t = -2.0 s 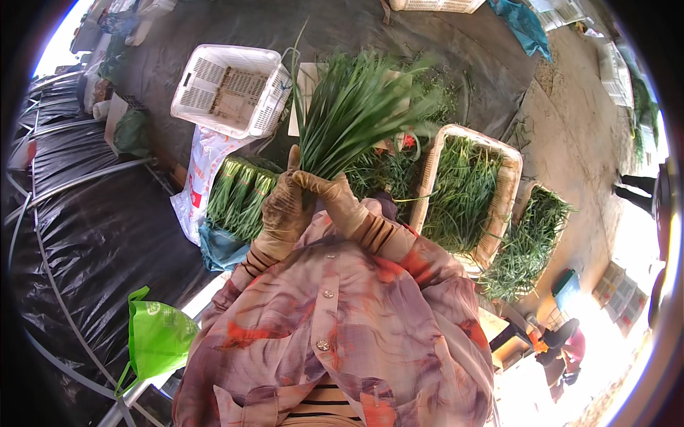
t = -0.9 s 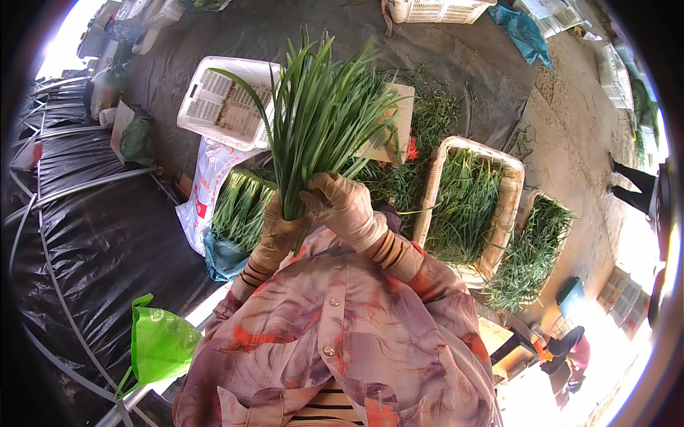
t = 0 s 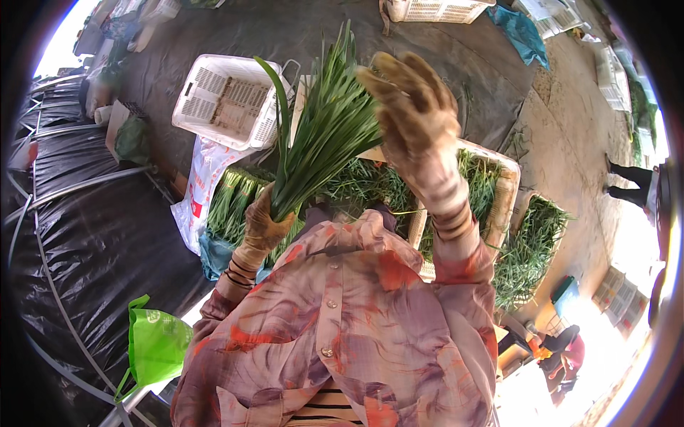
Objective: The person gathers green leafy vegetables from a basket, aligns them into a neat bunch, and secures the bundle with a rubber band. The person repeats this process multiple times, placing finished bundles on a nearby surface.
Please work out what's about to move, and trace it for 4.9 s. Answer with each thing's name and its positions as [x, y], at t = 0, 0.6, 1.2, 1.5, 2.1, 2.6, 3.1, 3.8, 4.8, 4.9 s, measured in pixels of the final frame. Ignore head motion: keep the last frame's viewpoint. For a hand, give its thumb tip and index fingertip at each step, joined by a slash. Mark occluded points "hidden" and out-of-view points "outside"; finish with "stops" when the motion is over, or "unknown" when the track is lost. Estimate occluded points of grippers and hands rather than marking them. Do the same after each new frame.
bunch of long green chives: [315, 139] [315, 152] [319, 169] [301, 155] [336, 144] [316, 162] [311, 161] [295, 166] [309, 169] [305, 168]
left hand: [289, 210]/[282, 181] [284, 217]/[276, 188] [293, 222]/[290, 193] [299, 219]/[294, 192] [329, 227]/[299, 165] [303, 226]/[310, 211] [306, 237]/[313, 210] [287, 240]/[294, 218] [307, 229]/[311, 210] [302, 230]/[305, 211]
right hand: [378, 110]/[362, 84] [432, 160]/[428, 144] [355, 151]/[343, 137] [392, 190]/[389, 163] [315, 189]/[313, 174] [308, 223]/[301, 201] [350, 141]/[361, 105] [424, 174]/[425, 170] [335, 167]/[336, 161] [381, 145]/[386, 146]

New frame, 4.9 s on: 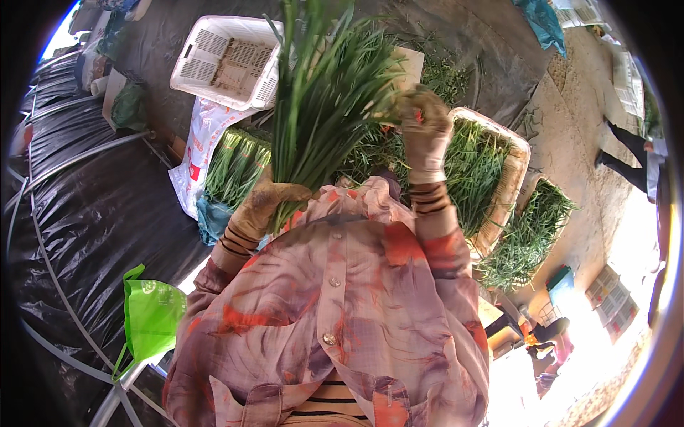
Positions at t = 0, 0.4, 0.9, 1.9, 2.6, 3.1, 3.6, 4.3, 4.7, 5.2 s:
bunch of long green chives: [313, 123] [294, 109] [312, 99] [377, 94] [305, 66] [290, 78] [301, 116] [315, 140] [297, 165] [301, 166]
left hand: [306, 191]/[311, 171] [299, 188]/[300, 162] [311, 193]/[310, 158] [339, 182]/[315, 110] [327, 85]/[330, 64] [303, 128]/[307, 105] [308, 168]/[312, 150] [299, 186]/[311, 171] [288, 213]/[303, 187] [288, 202]/[299, 180]
right hand: [398, 103]/[403, 105] [402, 167]/[410, 151] [386, 96]/[374, 74] [341, 132]/[336, 123] [323, 170]/[310, 157] [431, 83]/[433, 57] [388, 59]/[393, 52] [406, 87]/[419, 47] [434, 118]/[435, 113] [402, 106]/[404, 95]

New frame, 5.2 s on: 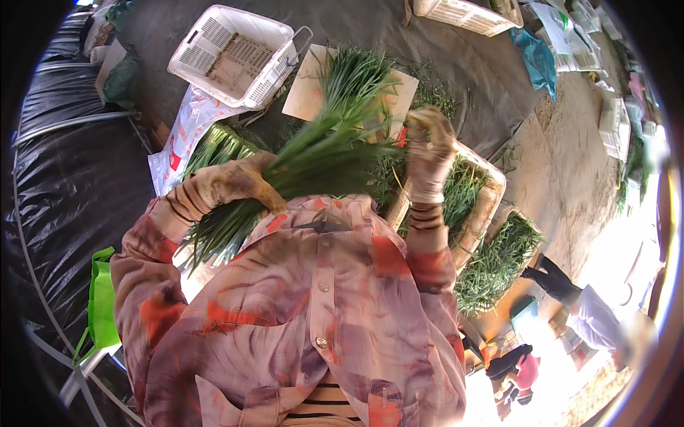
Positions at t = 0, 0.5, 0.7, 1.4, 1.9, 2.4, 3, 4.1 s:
bunch of long green chives: [297, 169] [253, 84] [225, 73] [247, 63] [233, 63] [344, 79] [326, 115] [318, 122]
left hand: [281, 202]/[292, 183] [265, 38]/[288, 12] [222, 21]/[236, 10] [242, 20]/[241, 20] [242, 22]/[236, 21] [309, 70]/[273, 22] [297, 185]/[306, 181] [311, 185]/[316, 174]
right hand: [399, 128]/[403, 118] [281, 126]/[271, 93] [294, 168]/[293, 173] [288, 126]/[282, 119] [329, 155]/[345, 100] [333, 121]/[308, 93] [323, 168]/[310, 144] [308, 180]/[304, 156]

